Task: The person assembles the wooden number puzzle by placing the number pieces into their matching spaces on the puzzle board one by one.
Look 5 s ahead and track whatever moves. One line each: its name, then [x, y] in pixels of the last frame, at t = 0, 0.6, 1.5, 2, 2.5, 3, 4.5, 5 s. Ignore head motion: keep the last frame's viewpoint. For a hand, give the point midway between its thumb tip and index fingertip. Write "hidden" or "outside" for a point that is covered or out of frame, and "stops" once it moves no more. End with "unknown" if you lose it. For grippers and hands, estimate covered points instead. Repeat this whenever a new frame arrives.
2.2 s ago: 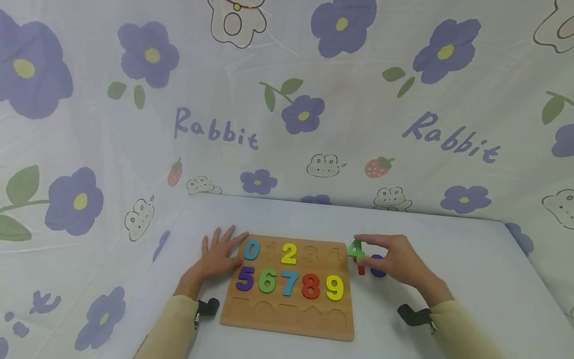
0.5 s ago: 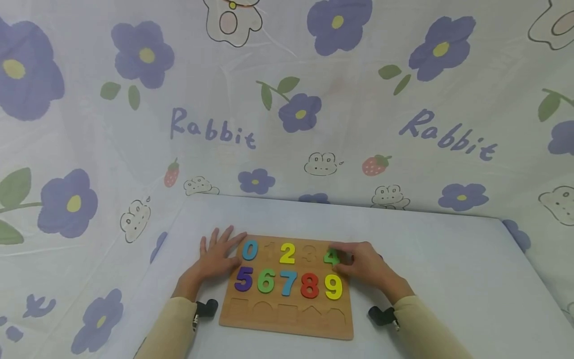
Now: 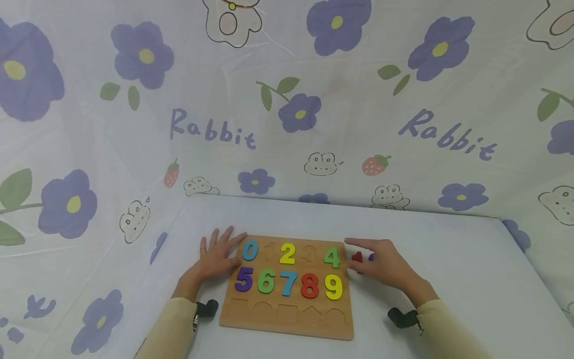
purple number 3 piece: [372, 258] [372, 258] [372, 258] [372, 258] [377, 264] [378, 263] [320, 248] [311, 253]
right hand: [345, 246] [373, 251] [379, 255] [375, 256] [371, 256] [372, 256] [320, 242] [311, 247]

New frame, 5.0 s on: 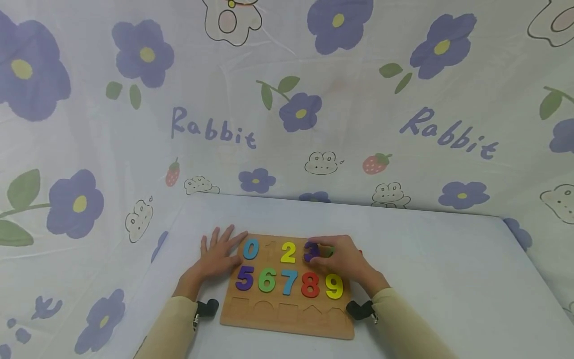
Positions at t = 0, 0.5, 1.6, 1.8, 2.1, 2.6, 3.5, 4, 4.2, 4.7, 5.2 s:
red number 1 piece: [359, 260] [359, 260] [359, 260] [359, 260] [359, 260] [359, 258] [357, 255] [324, 242] [307, 239] [278, 241] [271, 248]
right hand: [312, 246] [309, 248] [345, 245] [355, 247] [360, 249] [358, 249] [353, 246] [325, 235] [309, 234] [281, 236] [275, 240]

